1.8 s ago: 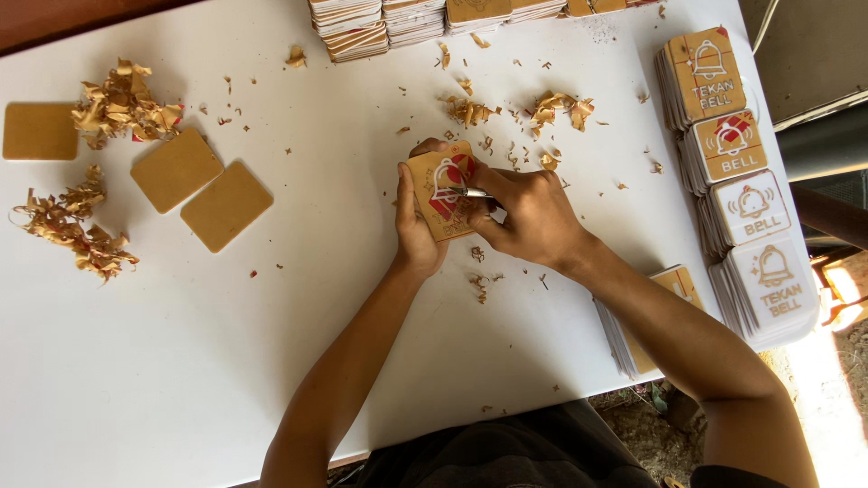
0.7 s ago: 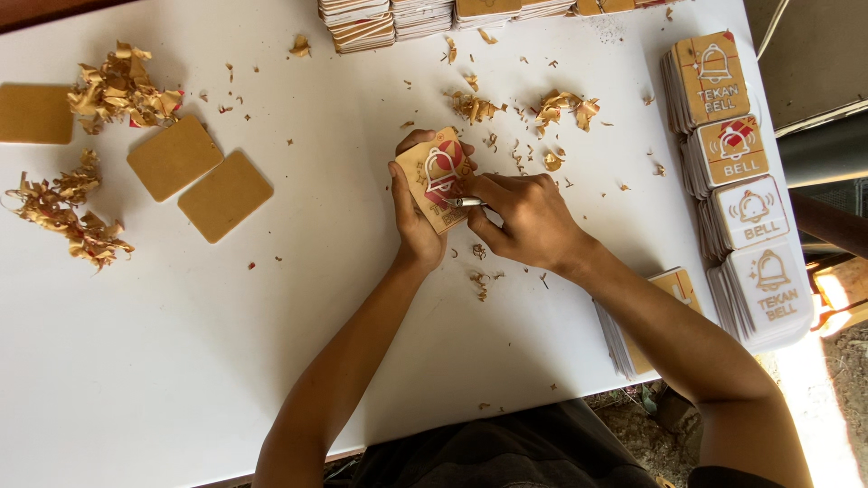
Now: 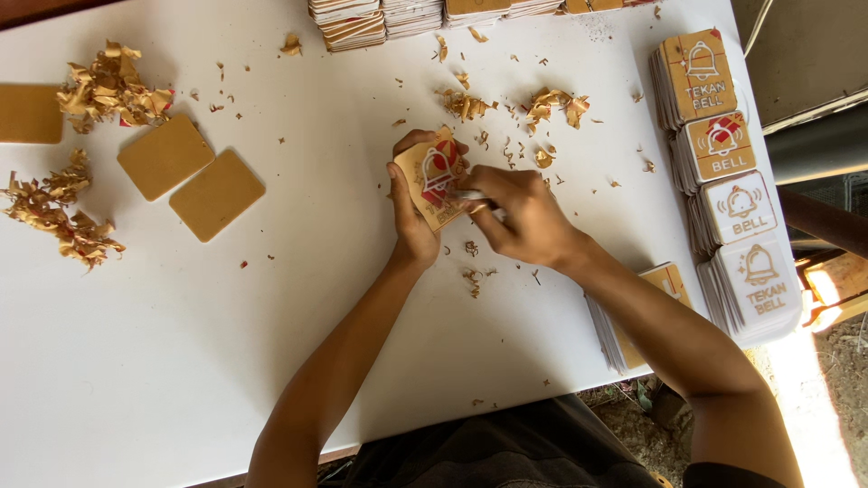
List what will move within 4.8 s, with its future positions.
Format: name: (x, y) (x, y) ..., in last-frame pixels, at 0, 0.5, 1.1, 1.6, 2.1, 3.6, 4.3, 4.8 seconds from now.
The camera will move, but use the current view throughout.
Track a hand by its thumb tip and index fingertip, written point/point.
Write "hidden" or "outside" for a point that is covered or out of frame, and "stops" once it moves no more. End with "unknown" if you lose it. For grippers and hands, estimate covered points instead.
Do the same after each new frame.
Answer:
small metal craft knife: (475, 195) (509, 127) (497, 144) (473, 175) hidden (466, 183) (482, 174) (478, 187)
left hand: (382, 166)/(425, 135) (411, 163)/(434, 139) (452, 173)/(427, 128) (391, 160)/(430, 133) (395, 160)/(435, 139) (400, 161)/(431, 135) stops
right hand: (460, 197)/(456, 199) (504, 154)/(507, 94) (499, 154)/(497, 125) (465, 184)/(443, 168) (459, 192)/(436, 184) (447, 195)/(442, 169) (465, 189)/(457, 152) (464, 179)/(441, 171)

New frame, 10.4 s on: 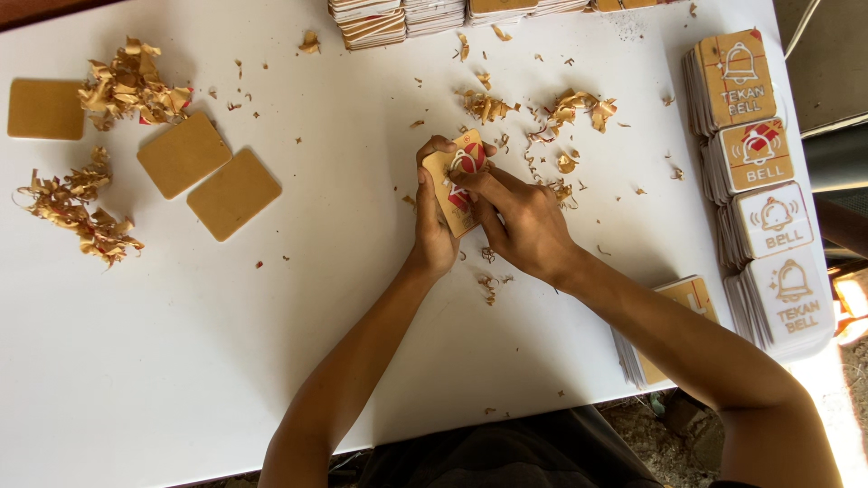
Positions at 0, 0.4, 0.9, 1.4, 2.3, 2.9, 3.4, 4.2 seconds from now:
small metal craft knife: (486, 202) (483, 201) (485, 203) (473, 193) (474, 194) (475, 197) (476, 194) (525, 168)
right hand: (477, 192)/(458, 187) (478, 191)/(457, 185) (477, 195)/(460, 188) (472, 199)/(459, 191) (471, 193)/(458, 188) (470, 195)/(456, 193) (468, 196)/(458, 190) (504, 166)/(511, 161)

